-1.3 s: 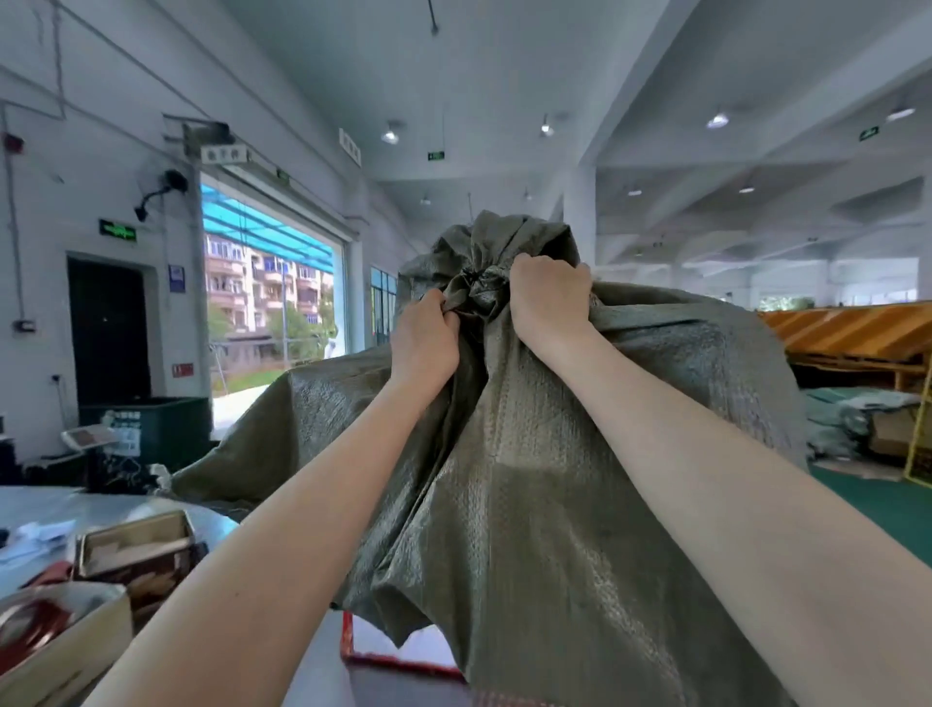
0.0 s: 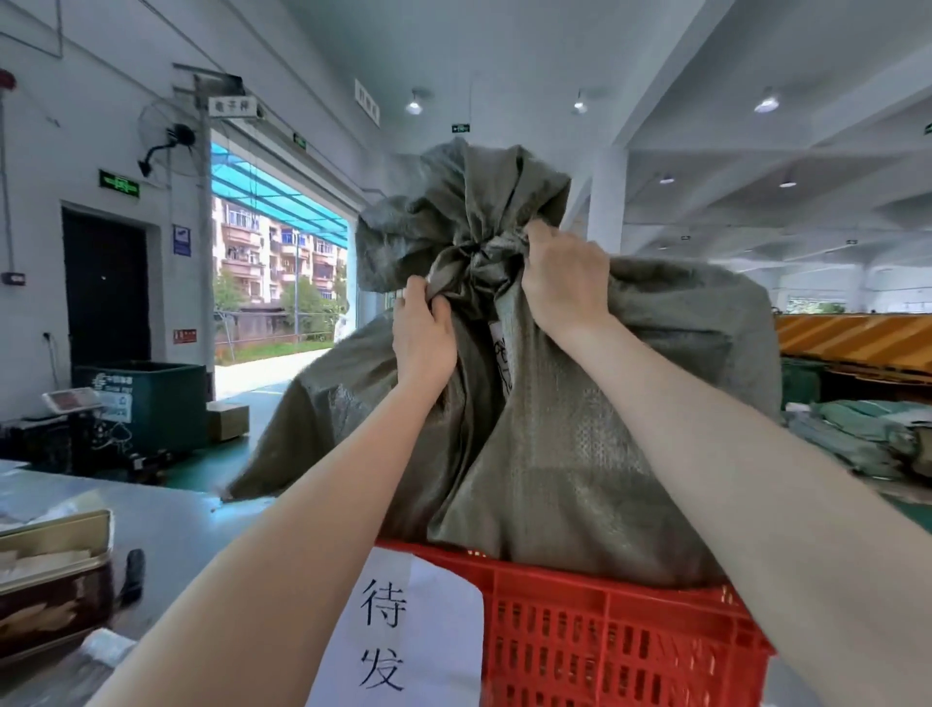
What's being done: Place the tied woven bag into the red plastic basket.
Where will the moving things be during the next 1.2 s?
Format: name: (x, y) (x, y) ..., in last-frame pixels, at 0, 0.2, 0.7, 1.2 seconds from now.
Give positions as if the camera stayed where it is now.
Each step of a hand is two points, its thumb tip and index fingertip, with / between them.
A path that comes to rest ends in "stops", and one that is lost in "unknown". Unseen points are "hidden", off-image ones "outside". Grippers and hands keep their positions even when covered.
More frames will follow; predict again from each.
tied gray-green woven bag: (532, 394) (524, 438) (523, 493) (517, 510)
left hand: (431, 294)/(436, 293) (443, 347)/(446, 347) (464, 438)/(465, 440) (455, 498)/(469, 501)
right hand: (539, 245)/(531, 231) (544, 304)/(536, 290) (550, 407)/(553, 425) (540, 535)/(530, 514)

